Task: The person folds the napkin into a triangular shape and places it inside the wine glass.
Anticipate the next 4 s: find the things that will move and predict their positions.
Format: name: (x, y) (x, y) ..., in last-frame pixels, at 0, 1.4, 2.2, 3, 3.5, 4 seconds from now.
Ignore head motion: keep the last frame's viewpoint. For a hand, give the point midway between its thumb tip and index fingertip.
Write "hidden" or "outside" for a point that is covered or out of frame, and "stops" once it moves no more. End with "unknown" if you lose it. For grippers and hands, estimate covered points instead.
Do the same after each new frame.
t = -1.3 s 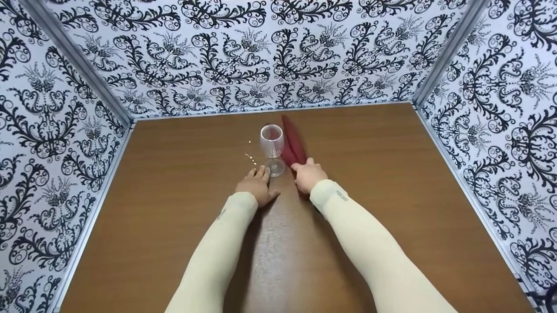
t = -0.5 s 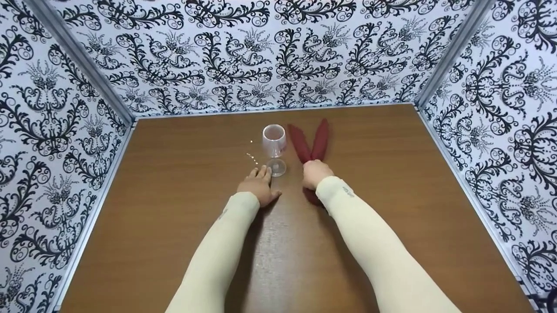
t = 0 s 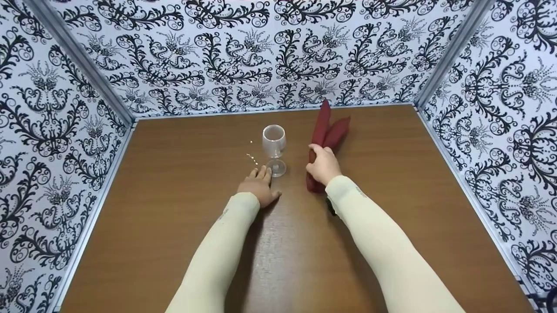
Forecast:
red cloth napkin: (324, 143) (329, 130) (325, 107) (315, 99) (313, 98) (307, 95)
right hand: (311, 158) (309, 137) (305, 110) (292, 106) (289, 106) (280, 109)

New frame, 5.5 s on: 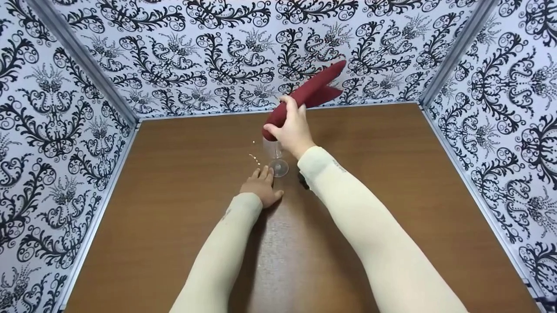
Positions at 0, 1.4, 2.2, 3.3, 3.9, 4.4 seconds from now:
red cloth napkin: (305, 97) (296, 100) (289, 105) stops
right hand: (273, 113) (274, 118) (269, 127) stops

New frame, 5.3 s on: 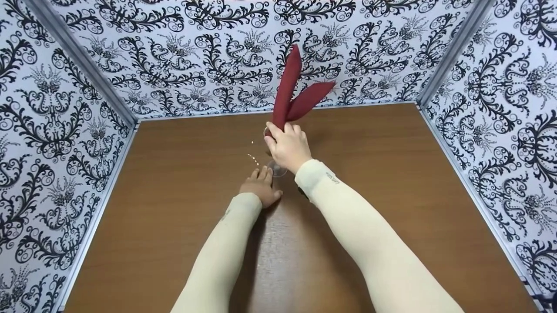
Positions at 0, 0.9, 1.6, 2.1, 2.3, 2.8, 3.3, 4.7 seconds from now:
red cloth napkin: (286, 108) (291, 113) (290, 114) (288, 118) (288, 119) (288, 119) (289, 120) (283, 119)
right hand: (268, 131) (287, 129) (298, 137) (302, 133) (304, 130) (301, 130) (304, 132) (304, 134)

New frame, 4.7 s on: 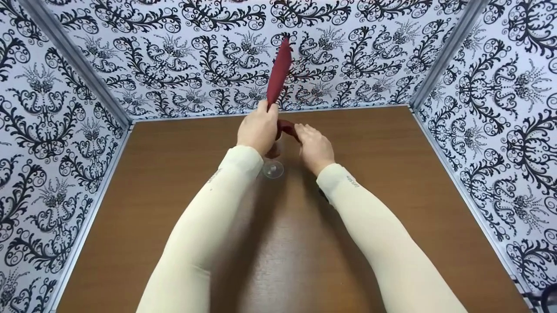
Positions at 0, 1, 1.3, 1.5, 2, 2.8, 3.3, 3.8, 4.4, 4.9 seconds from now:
red cloth napkin: (279, 120) (271, 134) stops
left hand: (275, 117) (251, 121) (254, 127) (259, 127) (258, 134) stops
right hand: (301, 135) (302, 133) (296, 130) (290, 130) (281, 128) (290, 132) stops

